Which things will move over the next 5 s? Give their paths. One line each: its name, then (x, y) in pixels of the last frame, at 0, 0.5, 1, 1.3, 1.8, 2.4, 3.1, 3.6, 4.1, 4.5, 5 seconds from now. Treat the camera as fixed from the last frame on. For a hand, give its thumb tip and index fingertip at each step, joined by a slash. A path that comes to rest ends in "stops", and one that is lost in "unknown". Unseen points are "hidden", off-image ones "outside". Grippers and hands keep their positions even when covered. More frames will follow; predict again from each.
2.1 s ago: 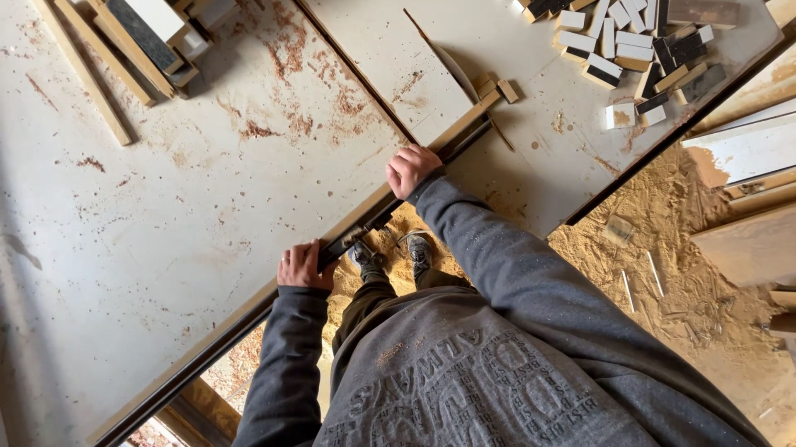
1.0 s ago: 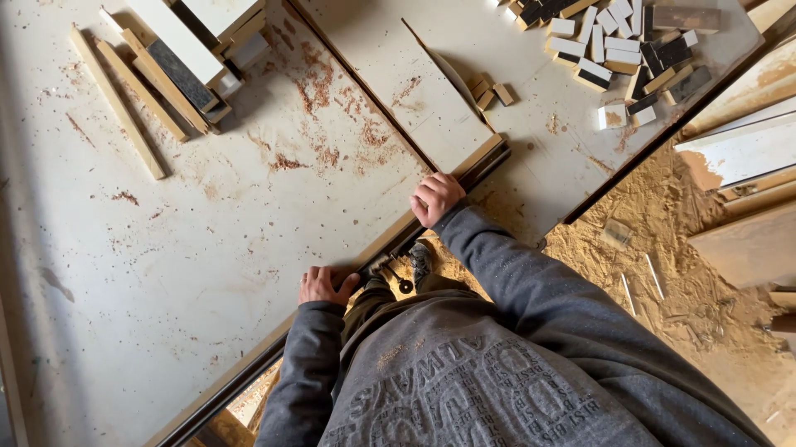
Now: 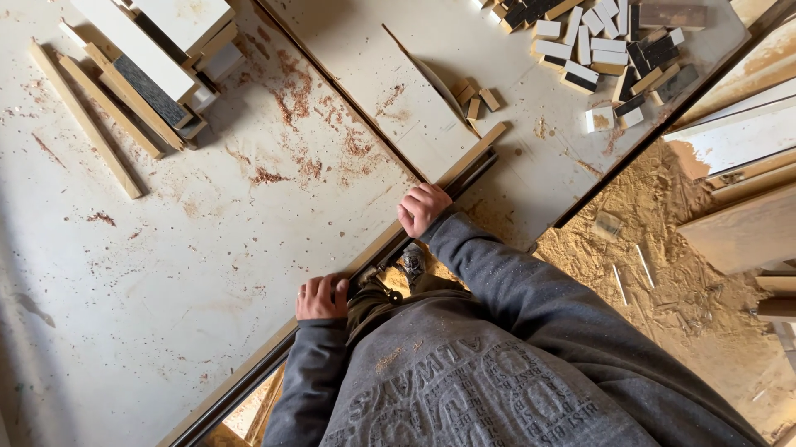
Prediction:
long wooden strip: (333, 286) (326, 294) (303, 309) (302, 308) (318, 297) (335, 282) (328, 289) (318, 297) (311, 299) (312, 301) (339, 278)
left hand: (347, 280)/(332, 279) (355, 288)/(332, 276) (350, 283)/(330, 274) (351, 290)/(330, 275) (328, 280)/(322, 283) (354, 264)/(338, 274) (347, 294)/(324, 281) (345, 289)/(322, 279) (328, 276)/(319, 279) (335, 277)/(321, 285) (352, 261)/(337, 270)

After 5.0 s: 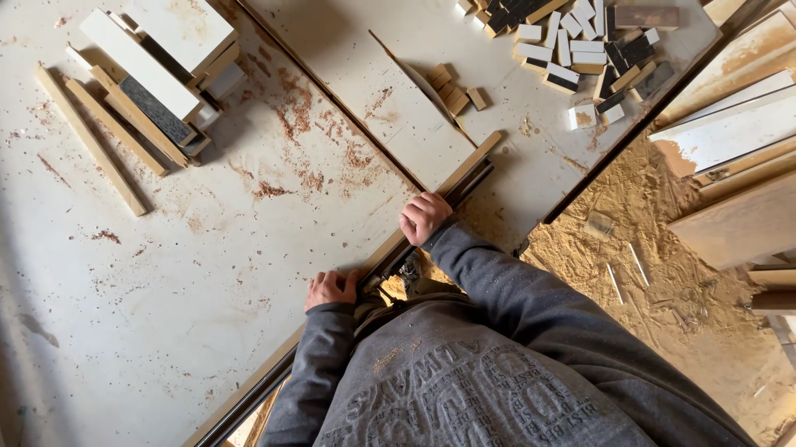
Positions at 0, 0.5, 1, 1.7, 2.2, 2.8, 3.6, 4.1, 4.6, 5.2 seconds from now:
long wooden strip: (345, 289) (341, 293) (338, 296) (324, 305) (331, 301) (349, 284) (350, 281) (334, 288) (334, 294) (354, 277)
left hand: (356, 273)/(342, 282) (362, 302)/(338, 283) (360, 299)/(337, 283) (360, 300)/(335, 282) (345, 280)/(335, 285) (360, 265)/(348, 272) (365, 293)/(337, 280) (343, 276)/(331, 276) (346, 276)/(333, 282) (363, 263)/(349, 271)

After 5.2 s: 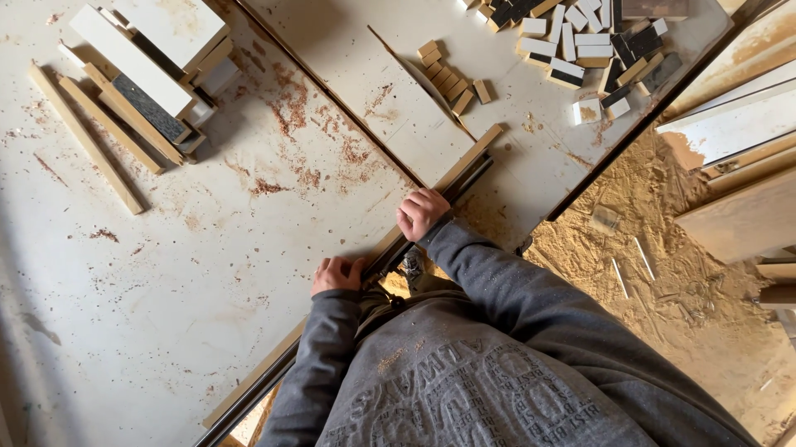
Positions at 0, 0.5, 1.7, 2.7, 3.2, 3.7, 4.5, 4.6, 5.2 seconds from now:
long wooden strip: (353, 276) (354, 272) (342, 281) (362, 263) (363, 260) (349, 269) (354, 273) (360, 266) (373, 251)
left hand: (362, 261)/(349, 270) (350, 278)/(343, 273) (345, 268)/(336, 272) (358, 270)/(347, 275) (346, 278)/(341, 275) (341, 270)/(337, 272) (355, 266)/(344, 271) (361, 262)/(350, 267) (363, 275)/(348, 268)

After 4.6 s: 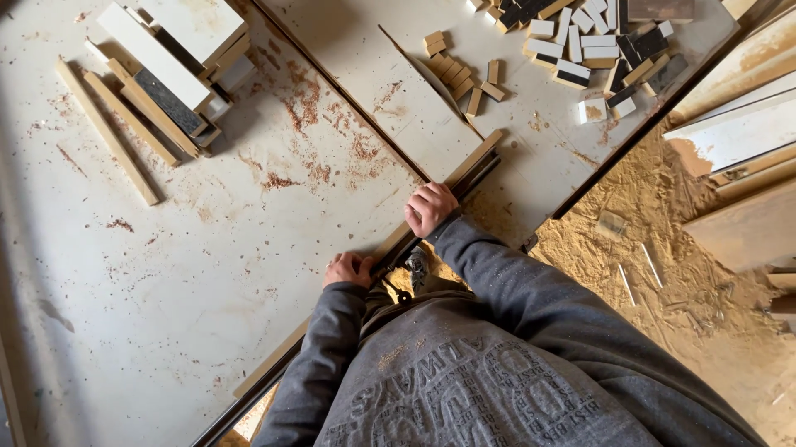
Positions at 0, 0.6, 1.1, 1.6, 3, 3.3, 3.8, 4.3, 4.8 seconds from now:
long wooden strip: (369, 263) (382, 249) (384, 247) (368, 255) (391, 239) (392, 236) (390, 235) (382, 236) (381, 240)
left hand: (370, 260)/(358, 265) (372, 273)/(357, 265) (386, 280)/(358, 260) (382, 277)/(356, 259) (387, 240)/(369, 244) (374, 273)/(356, 264) (380, 278)/(358, 255) (374, 276)/(356, 252) (373, 277)/(358, 254)

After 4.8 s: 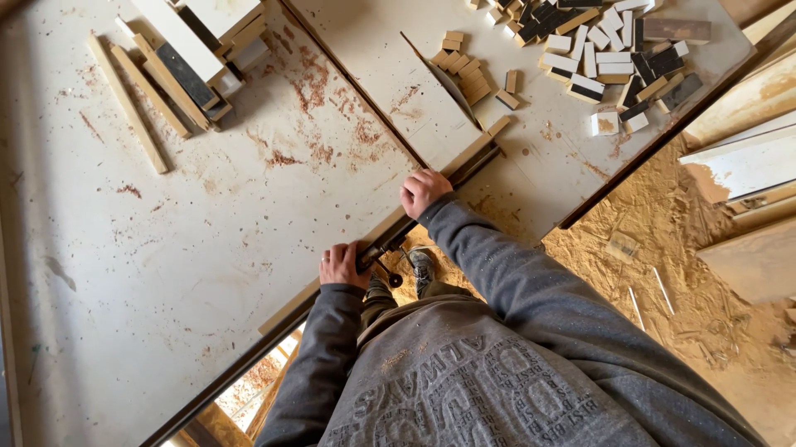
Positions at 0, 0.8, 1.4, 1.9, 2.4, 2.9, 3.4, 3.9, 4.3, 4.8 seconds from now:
long wooden strip: (379, 228) (382, 227) (375, 229) (375, 230) (377, 235) (393, 221) (399, 213) (401, 212) (387, 220) (385, 221)
left hand: (370, 265)/(356, 241) (373, 266)/(355, 240) (369, 265)/(353, 240) (378, 266)/(353, 242) (363, 241)/(347, 246) (383, 226)/(365, 237) (385, 267)/(358, 241) (383, 266)/(357, 241) (380, 263)/(357, 238) (364, 247)/(353, 240)

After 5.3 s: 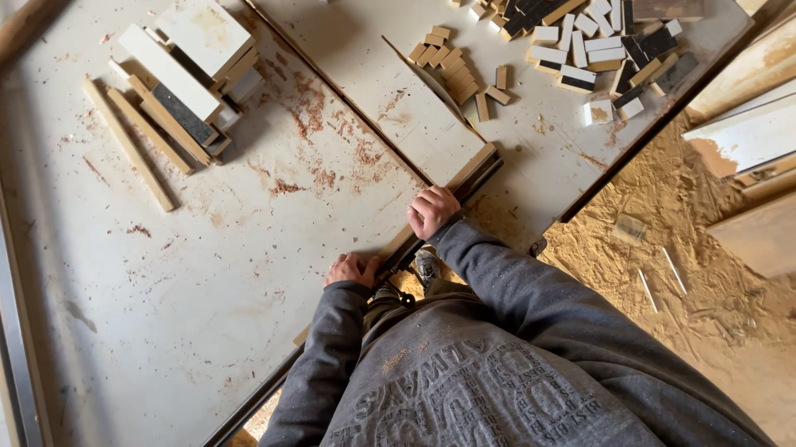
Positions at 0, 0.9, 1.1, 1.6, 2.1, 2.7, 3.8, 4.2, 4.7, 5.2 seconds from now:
long wooden strip: (396, 243) (411, 224) (410, 222) (403, 227) (400, 229) (402, 233) (420, 211) (420, 213) (405, 222) (406, 223)
left hand: (377, 259)/(361, 267) (388, 273)/(365, 261) (394, 282)/(366, 259) (388, 277)/(364, 257) (390, 275)/(364, 257) (381, 264)/(364, 260) (377, 259)/(368, 254) (376, 265)/(365, 261) (370, 258)/(359, 259) (368, 256)/(358, 258)

